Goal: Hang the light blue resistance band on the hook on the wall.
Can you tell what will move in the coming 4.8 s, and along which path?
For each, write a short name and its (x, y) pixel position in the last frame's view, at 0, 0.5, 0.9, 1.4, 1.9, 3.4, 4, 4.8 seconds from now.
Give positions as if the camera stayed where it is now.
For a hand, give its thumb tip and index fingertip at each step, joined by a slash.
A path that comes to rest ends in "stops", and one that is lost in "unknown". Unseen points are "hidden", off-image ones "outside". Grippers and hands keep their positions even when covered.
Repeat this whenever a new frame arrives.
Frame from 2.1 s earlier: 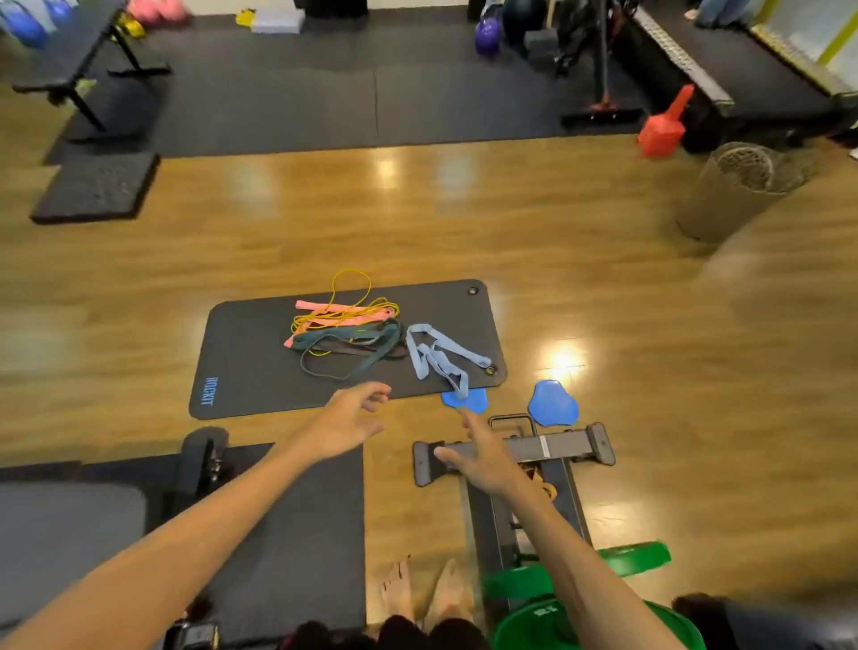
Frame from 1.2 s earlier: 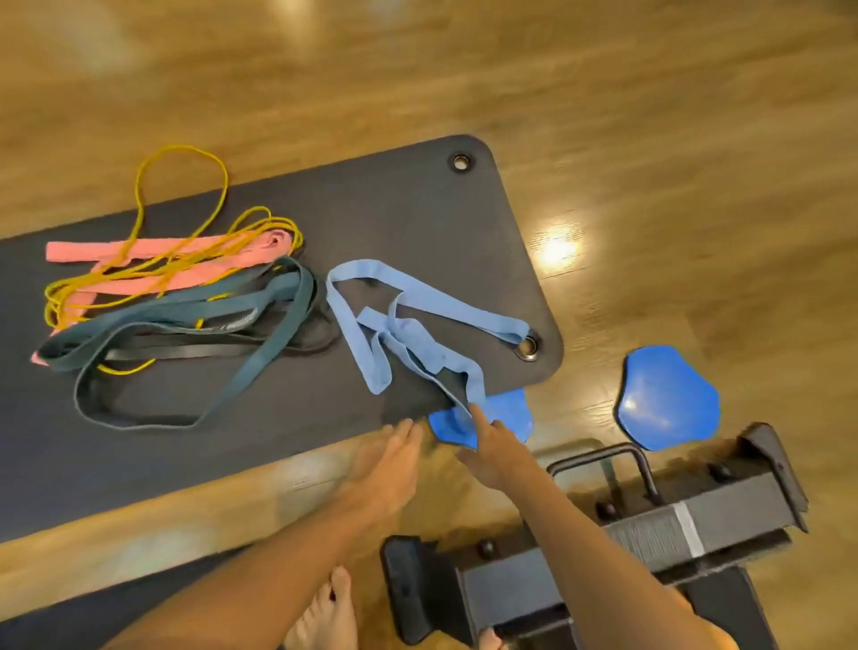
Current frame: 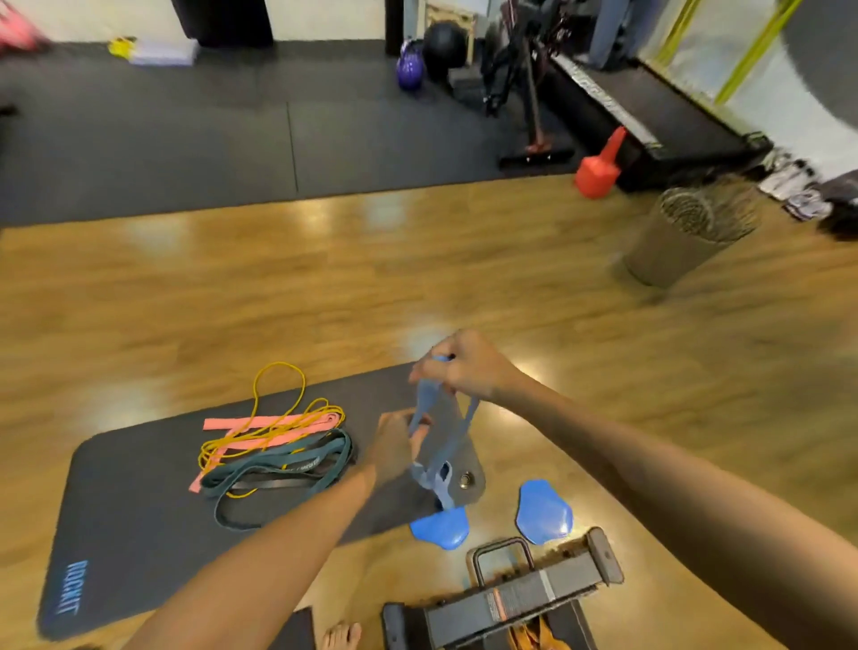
light blue resistance band: (429, 409) (457, 358) (460, 416) outside hidden hidden hidden hidden
left hand: (423, 428)/(425, 435) (432, 297)/(425, 296) (641, 401)/(618, 364) outside unknown
right hand: (415, 372)/(436, 388) (449, 343)/(463, 302) (526, 372)/(540, 331) outside unknown

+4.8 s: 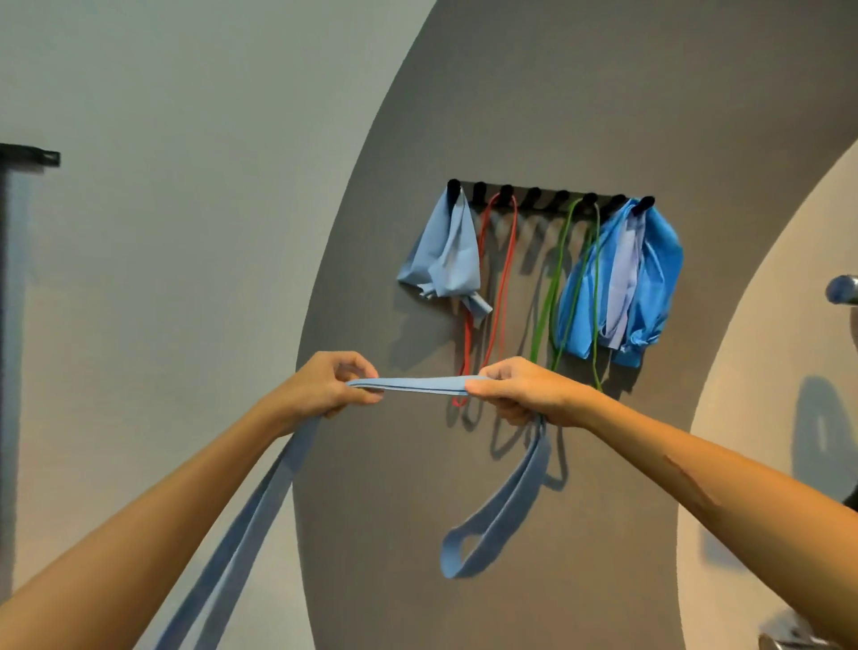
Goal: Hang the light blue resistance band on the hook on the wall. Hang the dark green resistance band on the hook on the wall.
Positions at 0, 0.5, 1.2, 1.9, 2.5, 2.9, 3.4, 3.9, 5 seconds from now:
light blue resistance band: (422, 385) (432, 276) (459, 194) (417, 314) (417, 314) hidden hidden hidden hidden
left hand: (380, 398)/(375, 390) (404, 263)/(400, 270) (441, 181)/(437, 193) (417, 246)/(412, 219) (162, 488)/(169, 388) unknown
right hand: (463, 390)/(478, 405) (462, 286)/(478, 301) (489, 216)/(482, 212) (444, 251)/(460, 225) (223, 464)/(225, 383) unknown

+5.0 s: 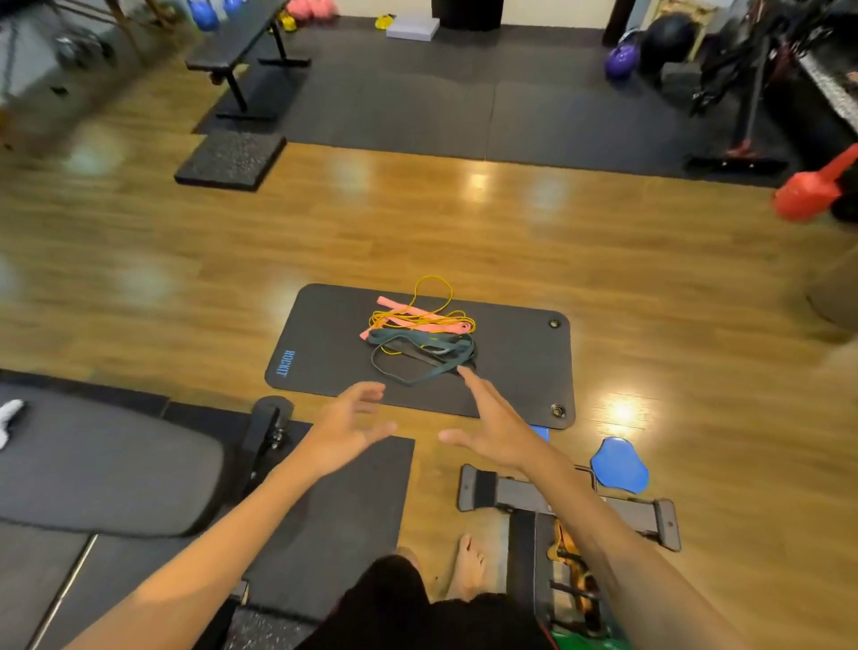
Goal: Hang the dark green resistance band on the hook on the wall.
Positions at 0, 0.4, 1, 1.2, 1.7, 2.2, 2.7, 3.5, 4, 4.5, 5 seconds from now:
dark green resistance band: (422, 343) (422, 343) (422, 343) (422, 343) (422, 343) (437, 281) (436, 192) (492, 123) (502, 202) (566, 237) (553, 408)
left hand: (395, 427)/(388, 388) (389, 325)/(378, 297) (407, 358)/(405, 352) (412, 378)/(407, 371) (415, 370)/(411, 371) (434, 250)/(434, 253) (424, 72)/(410, 59) (404, 7)/(407, 5) (476, 90)/(481, 107) (501, 155)/(538, 157) (547, 327)/(558, 331)
right hand: (436, 433)/(458, 361) (410, 330)/(425, 297) (415, 365)/(419, 350) (419, 378)/(421, 362) (421, 378)/(418, 363) (425, 266)/(424, 264) (425, 146)/(435, 134) (452, 93)/(455, 85) (472, 136)/(482, 127) (507, 229)/(509, 228) (513, 380)/(524, 374)

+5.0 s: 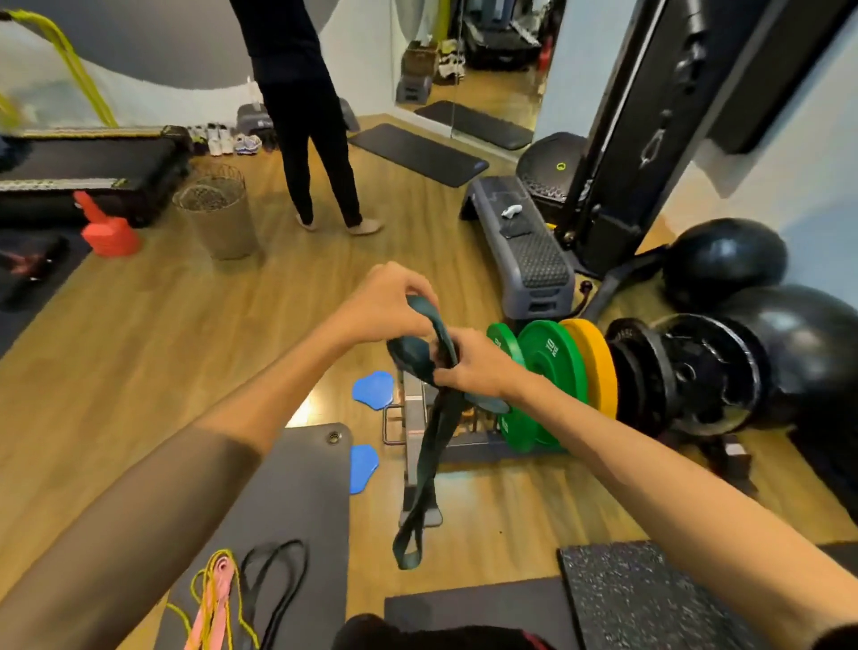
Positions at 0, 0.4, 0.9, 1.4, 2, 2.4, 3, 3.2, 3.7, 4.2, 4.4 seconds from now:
dark green resistance band: (440, 362) (529, 326) (628, 276) (777, 294) outside outside outside outside outside outside outside
left hand: (426, 330)/(438, 317) (513, 318)/(528, 310) (630, 254)/(636, 241) (789, 264)/(802, 254) outside outside outside outside outside outside outside
right hand: (440, 378)/(439, 365) (536, 376)/(533, 372) (622, 359)/(617, 354) (722, 318)/(716, 334) outside outside outside outside outside outside outside

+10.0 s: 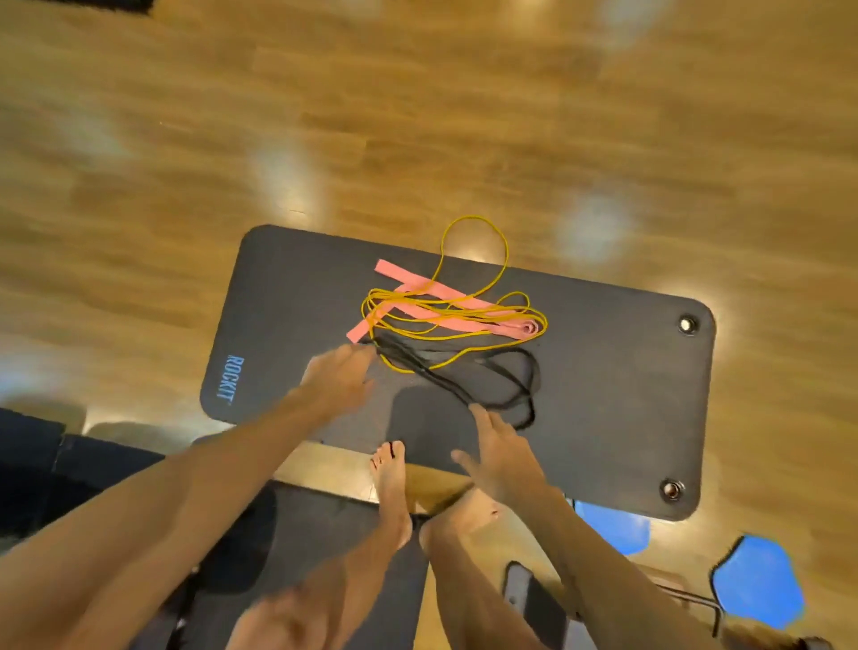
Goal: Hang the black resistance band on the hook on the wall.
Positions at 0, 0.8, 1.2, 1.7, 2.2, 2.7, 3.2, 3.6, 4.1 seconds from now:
black resistance band: (453, 386) (436, 382) (507, 350) hidden hidden hidden hidden hidden hidden
left hand: (366, 378)/(367, 360) (392, 355)/(392, 350) (457, 283)/(411, 264) unknown
right hand: (453, 447)/(475, 401) (465, 411)/(467, 402) (569, 375)/(587, 376) unknown

